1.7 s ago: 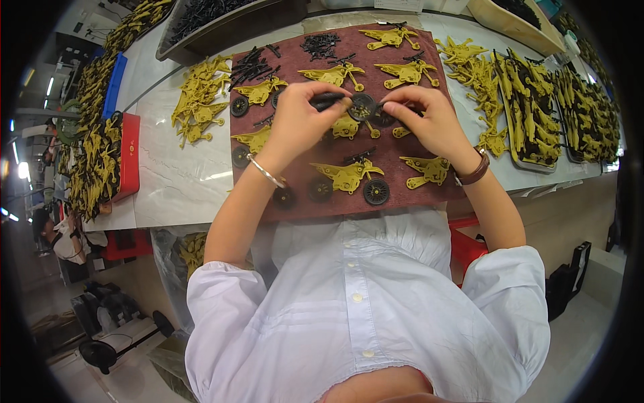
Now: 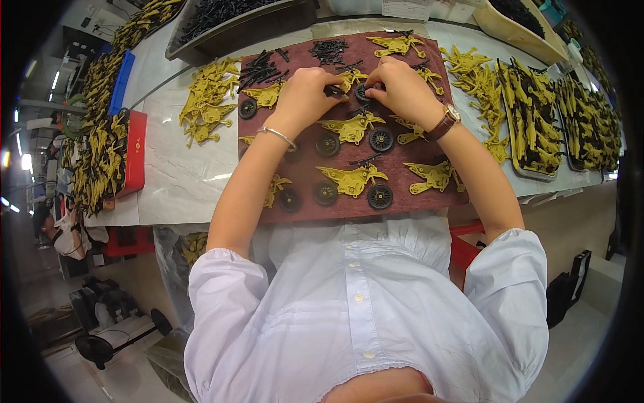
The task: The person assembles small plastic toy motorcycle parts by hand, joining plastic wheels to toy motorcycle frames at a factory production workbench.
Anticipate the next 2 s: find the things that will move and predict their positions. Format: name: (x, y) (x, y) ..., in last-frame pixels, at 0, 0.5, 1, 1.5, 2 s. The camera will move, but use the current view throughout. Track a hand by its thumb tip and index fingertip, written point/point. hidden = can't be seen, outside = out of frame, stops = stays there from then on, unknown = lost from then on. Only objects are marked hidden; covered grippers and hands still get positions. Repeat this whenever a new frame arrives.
black toy wheel: (333, 91) (327, 82) (376, 127) (416, 191) (416, 190)
black toy wheel: hidden hidden (464, 151) (465, 190) (463, 189)
black toy wheel: hidden hidden (484, 172) (491, 180) (497, 187)
left hand: (341, 95)/(338, 82) (344, 89)/(335, 80) (379, 140)/(381, 132) (413, 193)/(414, 179) (418, 164)/(415, 155)
right hand: (369, 92)/(370, 83) (373, 76)/(373, 71) (462, 142)/(455, 138) (460, 186)/(461, 177) (503, 155)/(497, 150)

